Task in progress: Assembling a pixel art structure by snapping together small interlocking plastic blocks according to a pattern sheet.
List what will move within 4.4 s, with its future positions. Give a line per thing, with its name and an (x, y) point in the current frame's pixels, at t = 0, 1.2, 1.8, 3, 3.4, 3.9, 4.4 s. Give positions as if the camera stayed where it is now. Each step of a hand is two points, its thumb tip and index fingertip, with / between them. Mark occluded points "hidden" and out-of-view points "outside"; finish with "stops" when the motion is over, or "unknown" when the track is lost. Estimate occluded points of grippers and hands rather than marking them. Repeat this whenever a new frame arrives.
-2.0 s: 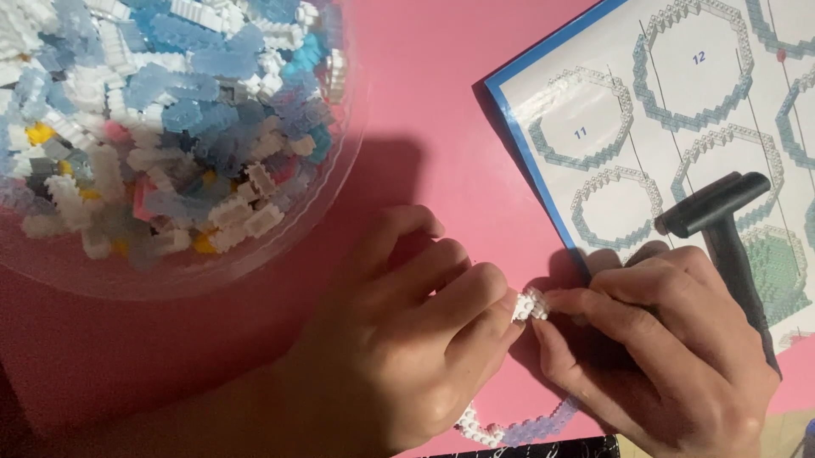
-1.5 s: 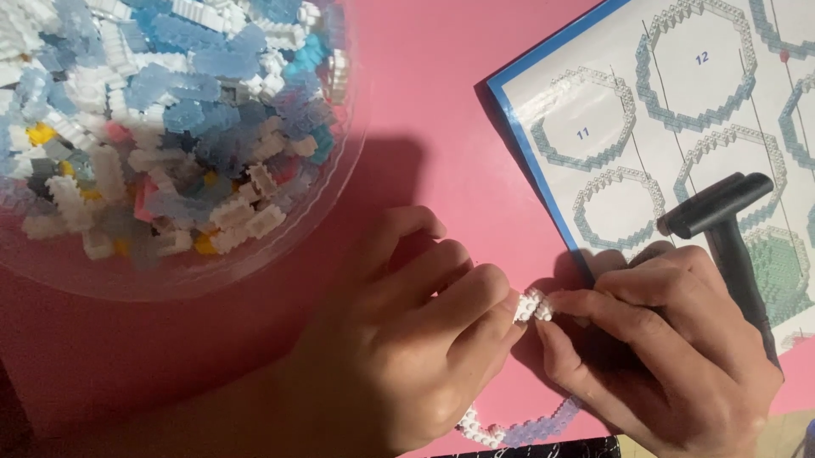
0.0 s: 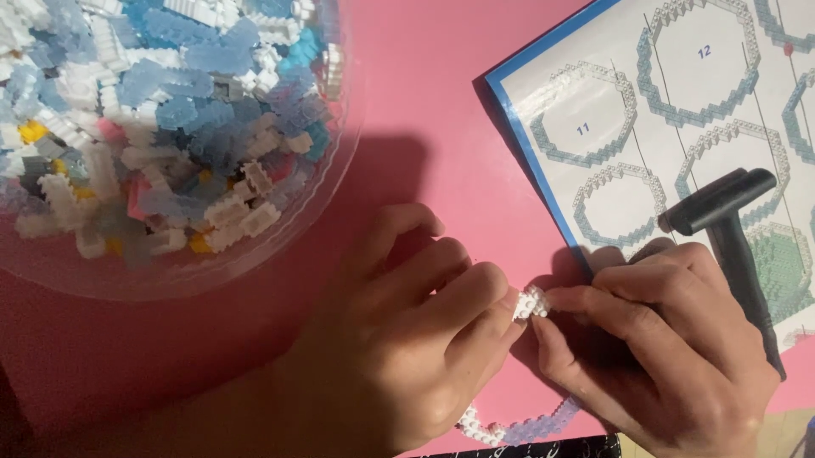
white and lavender block ring: (520, 370) (536, 374) (553, 389) (554, 380) (547, 369) stops
left hand: (528, 287)/(485, 314) (546, 296)/(503, 317) (550, 309)/(523, 315) (571, 298)/(553, 288) (572, 296)/(542, 285) (563, 298)/(536, 284) (585, 358)/(534, 282)
right hand: (525, 301)/(548, 283) (527, 301)/(562, 290) (553, 336)/(583, 299) (569, 316)/(593, 301) (554, 302)/(581, 296) (556, 302)/(578, 294) (554, 306)/(575, 292)

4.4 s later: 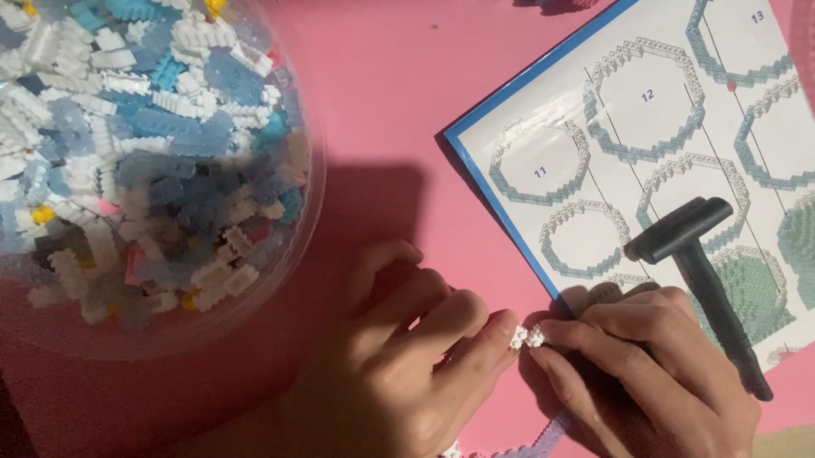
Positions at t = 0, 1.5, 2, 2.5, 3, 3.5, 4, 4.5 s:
black toy hammer: (699, 275) (696, 288) (570, 351) (586, 350) (623, 362) (730, 287) (659, 279) (659, 279)
white and lavender block ring: (514, 402) (521, 421) (519, 425) (522, 433) (525, 429) (522, 424) (514, 423) (510, 415)
left hand: (530, 405)/(500, 323) (522, 339)/(508, 335) (512, 353)/(514, 333) (528, 359)/(521, 339) (526, 360)/(515, 341) (529, 365)/(519, 326) (511, 369)/(510, 324) (508, 365)/(503, 330)
right hand: (530, 339)/(549, 325) (759, 348)/(764, 343) (652, 421)/(621, 383) (659, 414)/(620, 374) (659, 400)/(661, 416) (768, 382)/(777, 362) (516, 376)/(539, 330) (509, 355)/(529, 326)

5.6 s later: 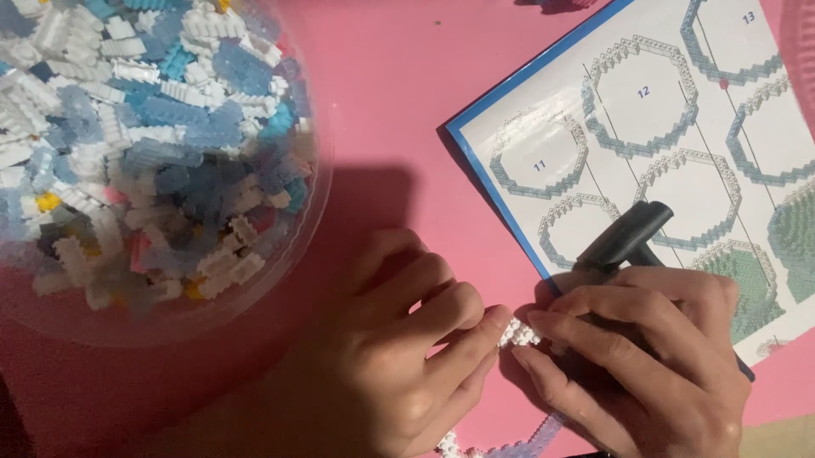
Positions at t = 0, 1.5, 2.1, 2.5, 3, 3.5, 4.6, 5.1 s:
white and lavender block ring: (506, 393) (506, 400) (515, 411) (527, 412) (525, 412) (513, 431) (536, 457) (534, 457)
left hand: (511, 330)/(494, 313) (506, 340)/(497, 314) (502, 341)/(498, 319) (511, 346)/(514, 320) (505, 346)/(506, 328) (512, 360)/(548, 364) (574, 446)/(582, 412) (574, 447)/(559, 425)
right hand: (508, 336)/(532, 316) (504, 303)/(513, 332) (511, 326)/(510, 335) (514, 332)/(529, 341) (509, 339)/(525, 332) (547, 382)/(560, 337) (536, 401)/(543, 421) (561, 431)/(547, 424)

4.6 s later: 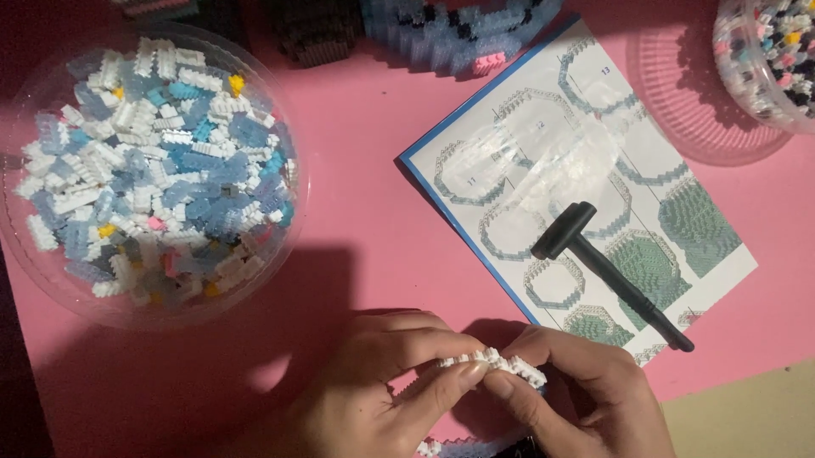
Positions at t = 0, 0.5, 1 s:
left hand: (486, 377)/(484, 345) (486, 377)/(482, 370) (485, 374)/(475, 365)
right hand: (482, 374)/(491, 391) (497, 390)/(490, 389) (489, 382)/(485, 398)

